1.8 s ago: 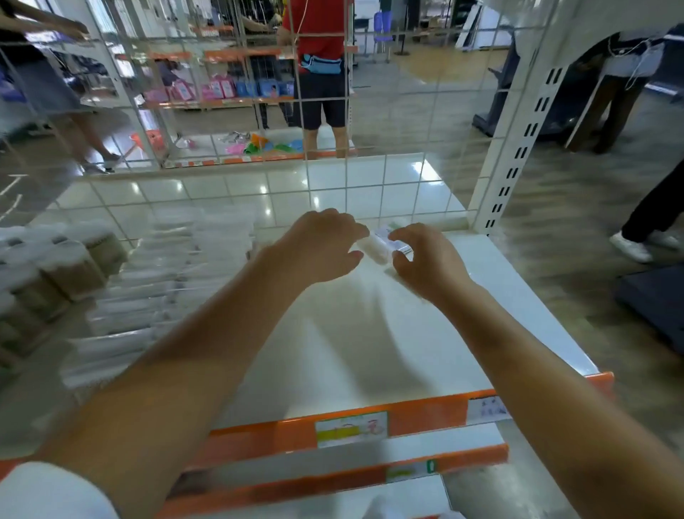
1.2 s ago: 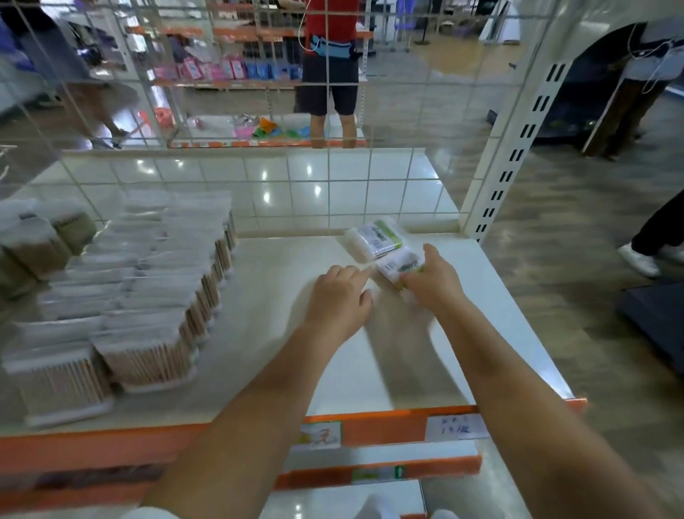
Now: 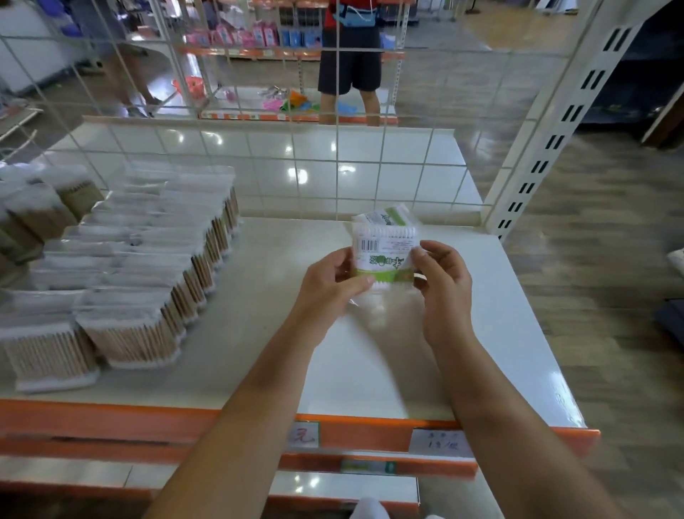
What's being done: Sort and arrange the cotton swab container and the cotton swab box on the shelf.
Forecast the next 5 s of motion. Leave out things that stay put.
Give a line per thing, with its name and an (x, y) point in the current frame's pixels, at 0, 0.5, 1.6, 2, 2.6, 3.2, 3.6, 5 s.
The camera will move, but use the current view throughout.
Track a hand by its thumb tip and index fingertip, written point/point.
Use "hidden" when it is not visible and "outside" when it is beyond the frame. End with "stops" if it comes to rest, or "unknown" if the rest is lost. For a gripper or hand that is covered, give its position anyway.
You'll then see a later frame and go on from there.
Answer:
flat cotton swab pack with green label: (384, 253) (370, 293) (375, 264) (375, 265) (386, 254) (353, 261) (173, 310) (129, 331)
left hand: (372, 283)/(378, 254) (363, 267)/(355, 242) (366, 270)/(369, 258) (373, 276)/(370, 261) (376, 285)/(371, 261) (276, 275)/(284, 248) (70, 303)/(104, 276) (66, 349)/(94, 293)
right hand: (412, 249)/(416, 245) (393, 256)/(386, 257) (393, 261)/(399, 261) (395, 264)/(392, 263) (367, 272)/(370, 259) (354, 281)/(362, 248) (151, 330)/(158, 288) (124, 344)/(119, 281)

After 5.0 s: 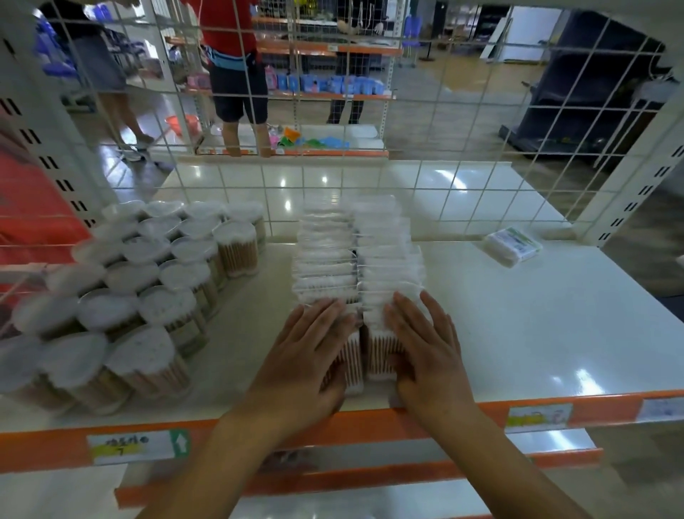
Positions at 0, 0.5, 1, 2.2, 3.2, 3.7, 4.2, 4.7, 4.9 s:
flat cotton swab pack with green label: (511, 246) (511, 246) (511, 246) (511, 246) (514, 240) (498, 242) (515, 253) (532, 263) (541, 267)
left hand: (344, 365)/(351, 312) (343, 366)/(354, 314) (356, 350)/(361, 307) (528, 291)/(511, 264) (519, 237)/(511, 224) (514, 249)/(491, 233) (530, 265)/(519, 250) (585, 279)/(556, 271) (598, 294)/(561, 274)
right hand: (400, 354)/(385, 300) (393, 351)/(381, 294) (399, 352)/(385, 295) (544, 294)/(513, 273) (544, 253)/(536, 248) (513, 246)/(527, 237) (577, 267)/(580, 239) (581, 280)/(566, 254) (581, 282)/(565, 255)

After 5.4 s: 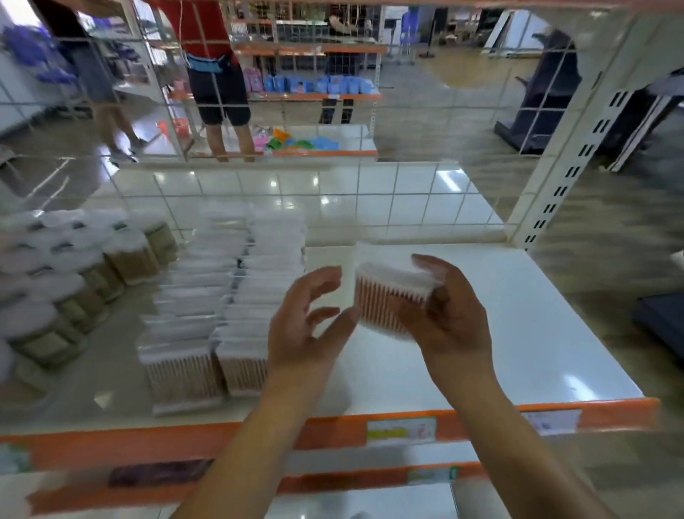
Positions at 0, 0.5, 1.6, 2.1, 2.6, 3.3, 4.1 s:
flat cotton swab pack with green label: (391, 296) (216, 336) (183, 385) (204, 366) (209, 360) (204, 367) (204, 366)
left hand: (367, 313)/(346, 272) (222, 346)/(196, 309) (173, 389)/(171, 341) (177, 375)/(192, 327) (180, 365)/(197, 321) (188, 375)/(195, 335) (199, 346)/(203, 308)
right hand: (393, 304)/(405, 261) (222, 348)/(229, 295) (258, 381)/(244, 337) (259, 356)/(249, 331) (260, 348)/(249, 329) (256, 362)/(251, 333) (253, 344)/(252, 313)

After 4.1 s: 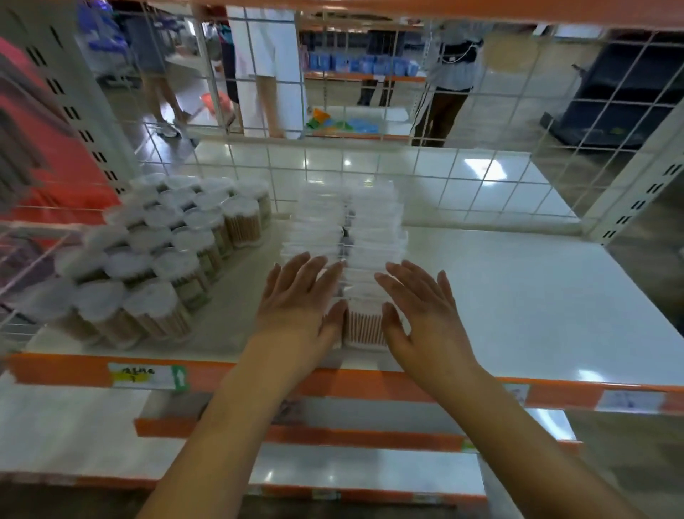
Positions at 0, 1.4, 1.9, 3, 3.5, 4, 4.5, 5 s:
clear heart-shaped cotton swab container: (58, 310) (41, 305) (19, 306) outside outside (11, 316) (1, 309) outside
left hand: (341, 300)/(334, 270) (1, 284)/(47, 254) outside/(30, 264) outside/(22, 302) (40, 320)/(25, 263) (20, 361)/(57, 282) (42, 341)/(33, 262) outside/(15, 293)
right hand: (389, 303)/(377, 277) (40, 320)/(80, 290) (18, 308)/(63, 287) (29, 275)/(25, 254) outside/(22, 239) outside/(64, 239) outside/(35, 229) outside

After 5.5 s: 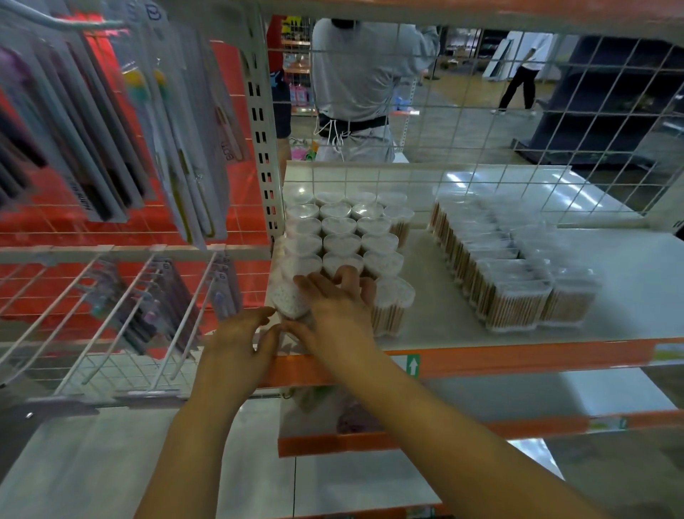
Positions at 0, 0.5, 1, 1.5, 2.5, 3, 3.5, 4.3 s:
clear heart-shaped cotton swab container: (293, 305) (296, 307) (298, 308) (303, 303) (300, 273) stops
clear heart-shaped cotton swab container: hidden hidden hidden (346, 309) (358, 278) (378, 279) (375, 265) (394, 280)
left hand: (276, 323)/(271, 307) (285, 326)/(276, 306) (278, 302)/(271, 281) (309, 305)/(303, 294) (335, 283)/(332, 247) (371, 291)/(361, 268) (389, 283)/(370, 259) (418, 315)/(378, 241)
right hand: (276, 326)/(303, 282) (296, 327)/(309, 289) (310, 317)/(310, 295) (337, 301)/(342, 263) (353, 261)/(358, 237) (371, 245)/(378, 229) (399, 227)/(386, 214) (413, 252)/(398, 232)

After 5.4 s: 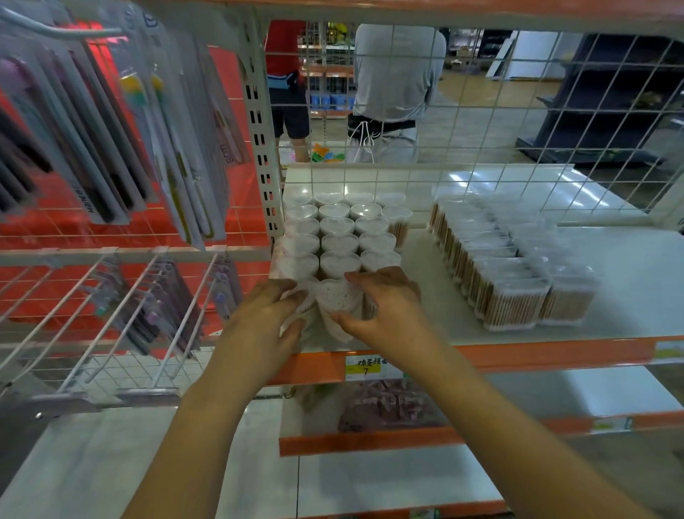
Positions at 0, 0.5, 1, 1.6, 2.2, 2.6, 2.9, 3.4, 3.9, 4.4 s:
clear heart-shaped cotton swab container: (340, 308) (341, 305) (343, 307) (368, 299) stops
clear heart-shaped cotton swab container: hidden hidden hidden (389, 304) (390, 306) (398, 284) (403, 281) (399, 277) (416, 279) (408, 263)
left hand: (296, 329)/(298, 302) (296, 322)/(300, 298) (303, 327)/(301, 300) (351, 313)/(350, 291) (360, 321)/(359, 308) (394, 308)/(389, 258) (399, 301)/(391, 267) (423, 309)/(396, 270) (408, 317)/(390, 269) (422, 294)/(383, 238)
right hand: (330, 304)/(340, 262) (348, 308)/(353, 290) (347, 311)/(350, 295) (388, 303)/(394, 261) (387, 304)/(398, 270) (394, 276)/(412, 238) (403, 269)/(415, 229) (414, 255)/(412, 226) (422, 270)/(411, 236) (404, 259)/(424, 212)

